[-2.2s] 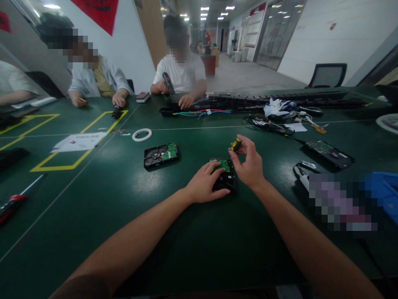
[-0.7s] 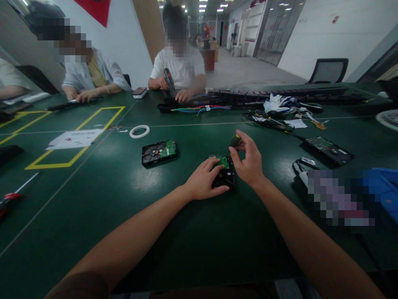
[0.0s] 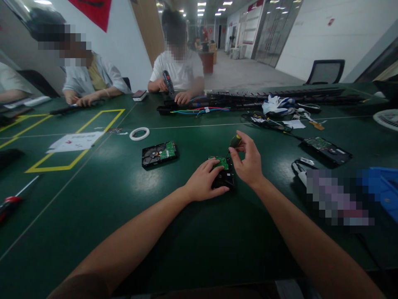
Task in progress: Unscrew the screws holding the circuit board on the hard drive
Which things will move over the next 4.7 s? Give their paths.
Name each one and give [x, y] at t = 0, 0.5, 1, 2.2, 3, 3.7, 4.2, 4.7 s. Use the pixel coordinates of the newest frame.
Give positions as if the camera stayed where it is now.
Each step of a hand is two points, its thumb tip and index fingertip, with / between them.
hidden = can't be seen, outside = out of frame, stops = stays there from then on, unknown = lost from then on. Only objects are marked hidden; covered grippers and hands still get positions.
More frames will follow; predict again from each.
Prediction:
right hand: [232, 148]/[236, 131] [233, 148]/[238, 130] [231, 149]/[236, 132] [230, 151]/[234, 134] [231, 148]/[240, 134] [224, 149]/[232, 136] [228, 148]/[228, 132] [224, 148]/[228, 132]

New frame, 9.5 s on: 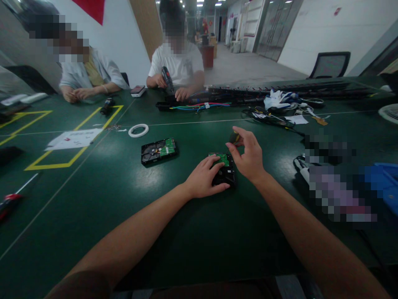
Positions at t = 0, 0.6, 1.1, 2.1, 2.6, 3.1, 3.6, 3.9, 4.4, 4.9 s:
black and yellow screwdriver: [234, 140] [253, 138] [240, 156] [252, 152] [256, 155] [254, 156] [252, 155] [250, 156] [249, 157] [245, 155]
right hand: [230, 144]/[232, 127] [252, 136]/[257, 118] [230, 154]/[228, 154] [246, 153]/[245, 154] [250, 157]/[249, 157] [249, 156]/[248, 157] [246, 156]/[245, 157] [242, 158]/[243, 160] [240, 162]/[239, 160] [233, 157]/[232, 156]

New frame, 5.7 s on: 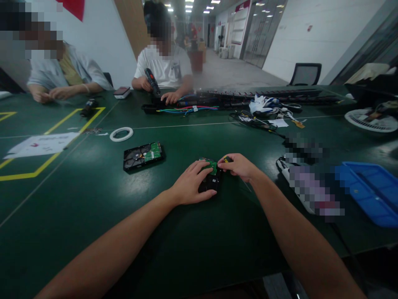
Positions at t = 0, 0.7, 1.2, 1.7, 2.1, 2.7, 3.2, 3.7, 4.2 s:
black and yellow screwdriver: [229, 161] [224, 161] [224, 160] [225, 159] [225, 159] [225, 159] [226, 158] [236, 150] [232, 145]
right hand: [218, 165]/[218, 164] [216, 166]/[215, 164] [215, 164]/[215, 163] [215, 164]/[216, 163] [214, 162]/[216, 162] [215, 162]/[216, 162] [216, 162]/[216, 162] [229, 153]/[231, 142] [229, 149]/[229, 133]

